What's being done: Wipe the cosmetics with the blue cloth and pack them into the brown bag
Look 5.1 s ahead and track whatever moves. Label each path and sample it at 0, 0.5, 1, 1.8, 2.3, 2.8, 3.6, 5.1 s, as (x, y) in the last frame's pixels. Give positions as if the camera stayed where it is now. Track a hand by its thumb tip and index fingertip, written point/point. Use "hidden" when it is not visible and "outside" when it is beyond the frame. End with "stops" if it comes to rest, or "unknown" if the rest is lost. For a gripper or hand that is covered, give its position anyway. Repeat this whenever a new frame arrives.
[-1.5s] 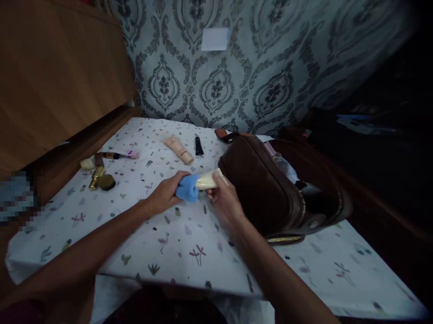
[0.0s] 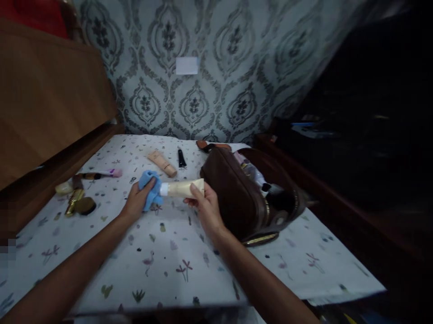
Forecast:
blue cloth: (151, 187) (192, 187) (242, 186) (230, 191) (231, 191) (231, 191) (238, 189) (238, 153)
cream tube with white cap: (183, 189) (193, 191) (340, 156) (248, 140) (237, 147) (245, 139) hidden (273, 141)
brown leather bag: (249, 193) (249, 193) (251, 203) (249, 204) (249, 204) (249, 204) (253, 202) (238, 206)
right hand: (190, 184)/(190, 187) (200, 202)/(191, 188) (362, 154)/(348, 163) (255, 131)/(253, 129) (236, 144)/(233, 140) (249, 129)/(252, 127) unknown

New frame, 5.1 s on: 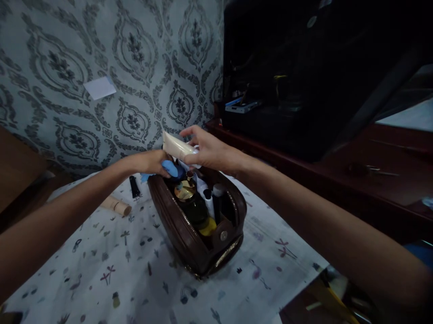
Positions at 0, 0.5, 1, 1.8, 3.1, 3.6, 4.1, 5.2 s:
blue cloth: (168, 168) (157, 170) (145, 171) (142, 176) (167, 173) (166, 173) (165, 169) (141, 163)
cream tube with white cap: (180, 149) (176, 170) (166, 175) hidden hidden hidden hidden hidden
right hand: (184, 162)/(179, 141) (178, 171)/(172, 158) (163, 177)/(164, 174) (174, 177)/(166, 180) (191, 242)/(200, 244) unknown

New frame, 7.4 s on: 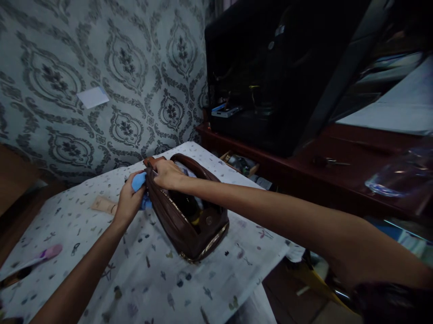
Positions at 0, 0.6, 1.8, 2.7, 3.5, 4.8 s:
blue cloth: (140, 186) (141, 193) (147, 203) (148, 206) (125, 233) hidden
left hand: (147, 183)/(146, 172) (150, 190)/(148, 176) (153, 204)/(154, 186) (151, 209)/(151, 188) (121, 240)/(128, 229) (47, 264)/(46, 245)
right hand: (151, 179)/(154, 176) (161, 180)/(158, 176) (166, 178)/(159, 168) (158, 174)/(159, 175) (131, 192)/(134, 199) (107, 222)/(108, 216)

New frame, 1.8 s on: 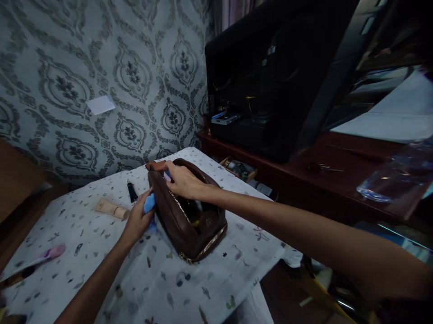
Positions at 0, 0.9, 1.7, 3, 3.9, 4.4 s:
blue cloth: (150, 205) (150, 209) (127, 235) hidden hidden hidden
left hand: (155, 206)/(156, 189) (153, 211)/(153, 191) (123, 240)/(130, 230) (51, 263)/(50, 245) (62, 257)/(69, 246) (80, 249)/(84, 246)
right hand: (168, 181)/(162, 172) (161, 177)/(161, 179) (137, 192)/(139, 200) (109, 223)/(110, 218) (103, 259)/(101, 260) (109, 257)/(105, 247)

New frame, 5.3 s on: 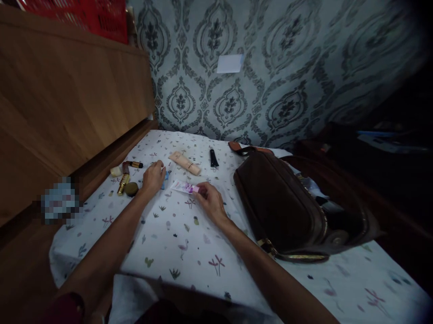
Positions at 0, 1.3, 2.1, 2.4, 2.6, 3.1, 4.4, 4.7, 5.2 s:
blue cloth: (166, 176) (195, 183) (181, 177) (182, 176) (193, 181) (183, 186) (194, 184) (183, 174) (186, 188)
pink and white tube: (185, 188) (199, 196) (193, 191) (193, 190) (198, 192) (189, 196) (203, 188) (200, 185) (200, 190)
left hand: (164, 168)/(165, 168) (200, 186)/(198, 187) (182, 172)/(179, 181) (182, 169)/(180, 177) (195, 179)/(191, 182) (184, 185)/(181, 187) (194, 184)/(196, 180) (183, 171)/(186, 169) (188, 183)/(188, 186)
right hand: (194, 192)/(195, 189) (195, 200)/(198, 198) (196, 198)/(198, 192) (198, 192)/(201, 191) (197, 195)/(199, 191) (195, 201)/(196, 194) (201, 192)/(208, 189) (202, 192)/(204, 186) (202, 192)/(205, 184)

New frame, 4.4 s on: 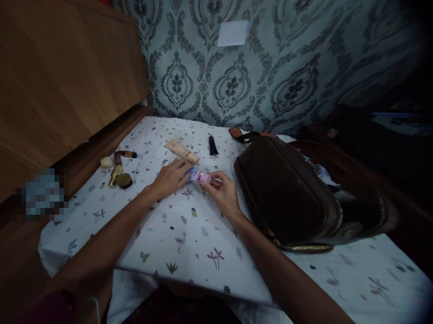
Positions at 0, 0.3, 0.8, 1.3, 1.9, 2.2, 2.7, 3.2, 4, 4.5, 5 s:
blue cloth: (191, 174) (179, 163) (183, 178) (191, 181) (192, 178) (180, 188) (181, 189) (182, 190) (180, 190) (193, 196) (225, 214)
pink and white tube: (200, 178) (196, 175) (194, 180) (207, 174) (201, 188) (200, 183) (205, 192) (202, 184) (205, 196) (209, 188) hidden
left hand: (190, 174)/(193, 170) (179, 160)/(182, 158) (184, 172)/(185, 176) (201, 182)/(205, 173) (199, 174)/(194, 182) (196, 165)/(197, 169) (201, 178)/(202, 177) (202, 177)/(200, 178) (199, 176)/(204, 174) (209, 176)/(209, 176) (256, 202)/(236, 206)
right hand: (199, 182)/(206, 179) (199, 182)/(202, 176) (199, 182)/(202, 173) (201, 181)/(204, 172) (192, 194)/(195, 188) (195, 188)/(197, 180) (195, 190)/(198, 184) (196, 190)/(199, 184) (199, 182)/(197, 184) (207, 179)/(210, 175) unknown

